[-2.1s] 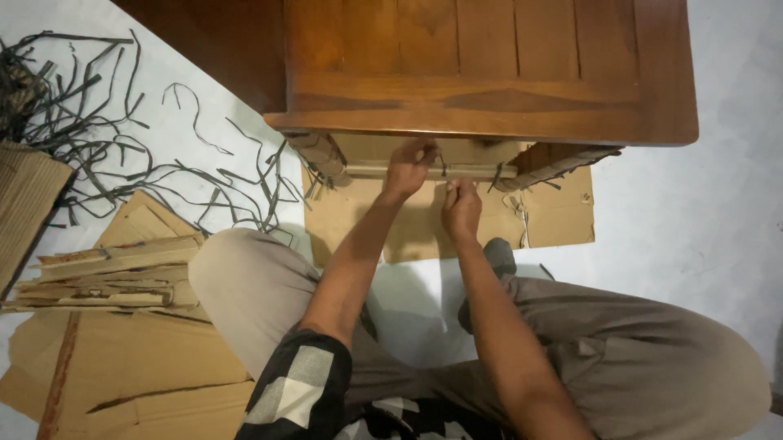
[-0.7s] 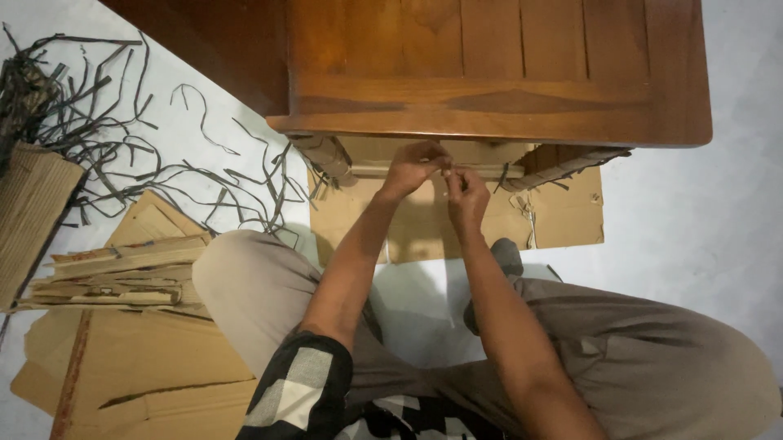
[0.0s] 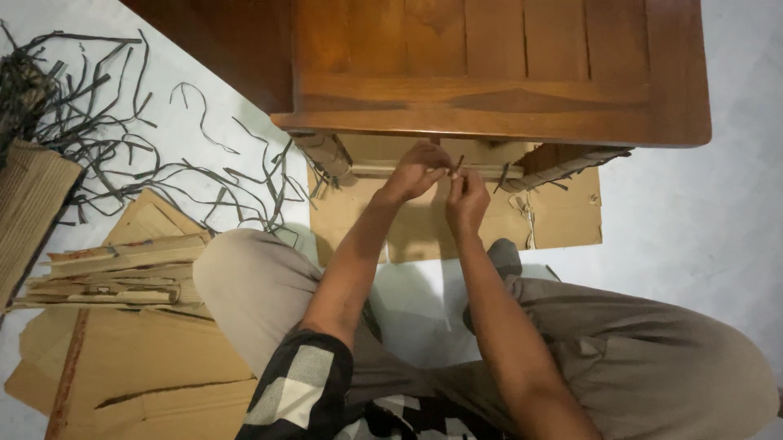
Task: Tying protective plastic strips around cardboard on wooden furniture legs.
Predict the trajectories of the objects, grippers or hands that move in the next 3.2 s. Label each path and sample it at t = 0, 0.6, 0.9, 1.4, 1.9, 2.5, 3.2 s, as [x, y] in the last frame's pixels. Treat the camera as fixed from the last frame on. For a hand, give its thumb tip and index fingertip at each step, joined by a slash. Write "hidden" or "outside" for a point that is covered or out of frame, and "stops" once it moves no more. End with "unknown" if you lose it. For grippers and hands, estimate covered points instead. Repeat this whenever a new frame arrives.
right hand: [457, 174]/[456, 176] [456, 171]/[456, 175] [456, 173]/[453, 174] [452, 175]/[451, 176] [452, 174]/[451, 171] [451, 180]/[449, 182] [444, 188]/[444, 191]

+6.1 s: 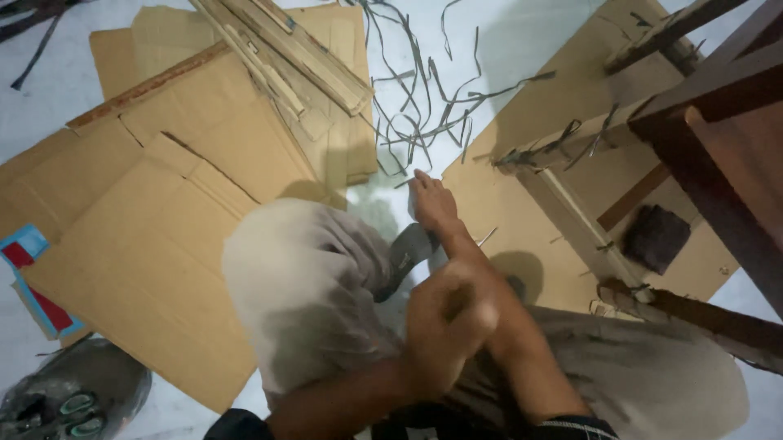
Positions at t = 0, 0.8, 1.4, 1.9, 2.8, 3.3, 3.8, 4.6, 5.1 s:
dark plastic strip: [407, 182] [455, 187] [498, 210] [507, 220] [537, 214] [528, 211] [542, 205] [549, 215] [538, 223]
left hand: [486, 320]/[479, 316] [455, 216]/[463, 192] [503, 197]/[509, 201] [548, 193]/[549, 186] [550, 213]/[545, 203] [549, 211]/[542, 199] [554, 201]/[548, 198] [545, 203]/[549, 204] [559, 207]/[554, 205]
right hand: [419, 197]/[413, 180] [465, 200]/[474, 196] [508, 200]/[498, 200] [504, 224]/[501, 228] [535, 220]/[530, 227] [531, 220]/[530, 220] [538, 220]/[528, 222] [592, 203]/[558, 198] [537, 246]/[521, 236]

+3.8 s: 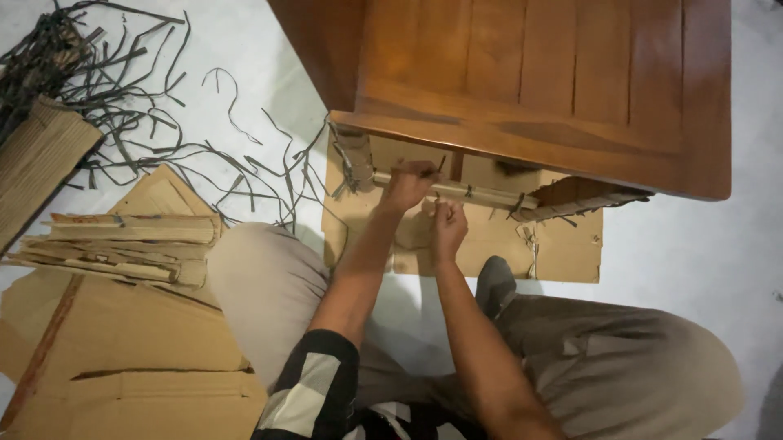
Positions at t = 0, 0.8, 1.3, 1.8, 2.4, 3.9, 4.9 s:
dark plastic strip: [436, 186] [447, 187] [446, 199] [446, 191] [439, 187] [449, 181] [450, 182]
left hand: [440, 175]/[436, 177] [436, 183]/[439, 181] [446, 178]/[442, 178] [451, 169]/[447, 168] [444, 171]/[451, 156] [446, 181]/[448, 176] [445, 181]/[448, 176]
right hand: [442, 198]/[438, 205] [464, 154]/[445, 169] [464, 213]/[446, 217] [445, 203]/[442, 203] [446, 213]/[438, 205] [449, 192]/[446, 188] [453, 177]/[464, 181]

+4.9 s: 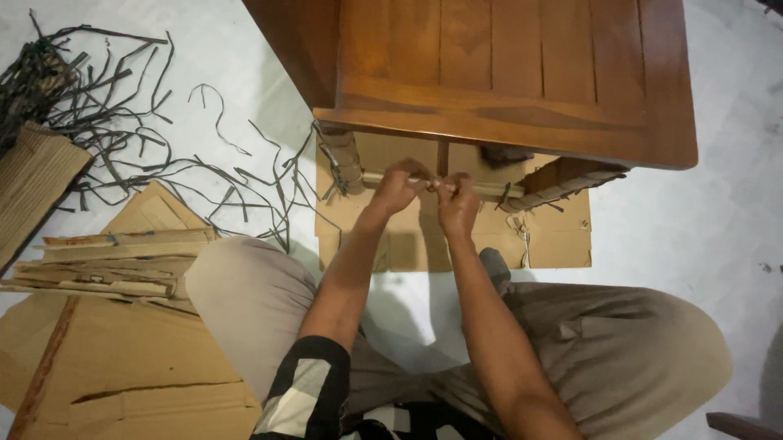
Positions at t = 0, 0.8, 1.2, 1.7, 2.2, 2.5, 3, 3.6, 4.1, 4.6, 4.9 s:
left hand: [427, 184]/[430, 179] [430, 176]/[428, 176] [426, 173]/[428, 171] [413, 161]/[414, 159] [412, 160]/[414, 158] [423, 171]/[425, 173] [426, 175]/[426, 174] [423, 180]/[427, 177] [425, 180]/[428, 176] [424, 179]/[427, 173] [422, 178]/[422, 176]
right hand: [435, 180]/[447, 182] [438, 186]/[436, 187] [437, 183]/[437, 183] [438, 198]/[437, 198] [434, 201]/[432, 203] [439, 192]/[439, 195] [427, 186]/[427, 186] [436, 184]/[442, 187] [433, 183]/[434, 183] [432, 187]/[430, 184] [429, 189]/[428, 183]

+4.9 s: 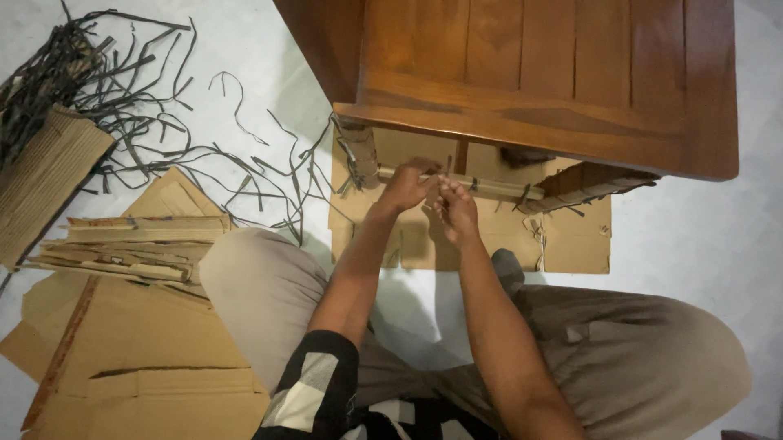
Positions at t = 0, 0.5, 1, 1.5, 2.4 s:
dark plastic strip: [442, 177] [438, 181] [438, 181] [440, 180] [447, 160]
left hand: [437, 176]/[436, 174] [434, 175]/[432, 170] [429, 170]/[430, 169] [432, 165]/[432, 160] [415, 188]/[417, 182]
right hand: [443, 187]/[442, 181] [439, 190]/[441, 188] [444, 199]/[442, 199] [442, 205]/[439, 205] [418, 220]/[415, 222]

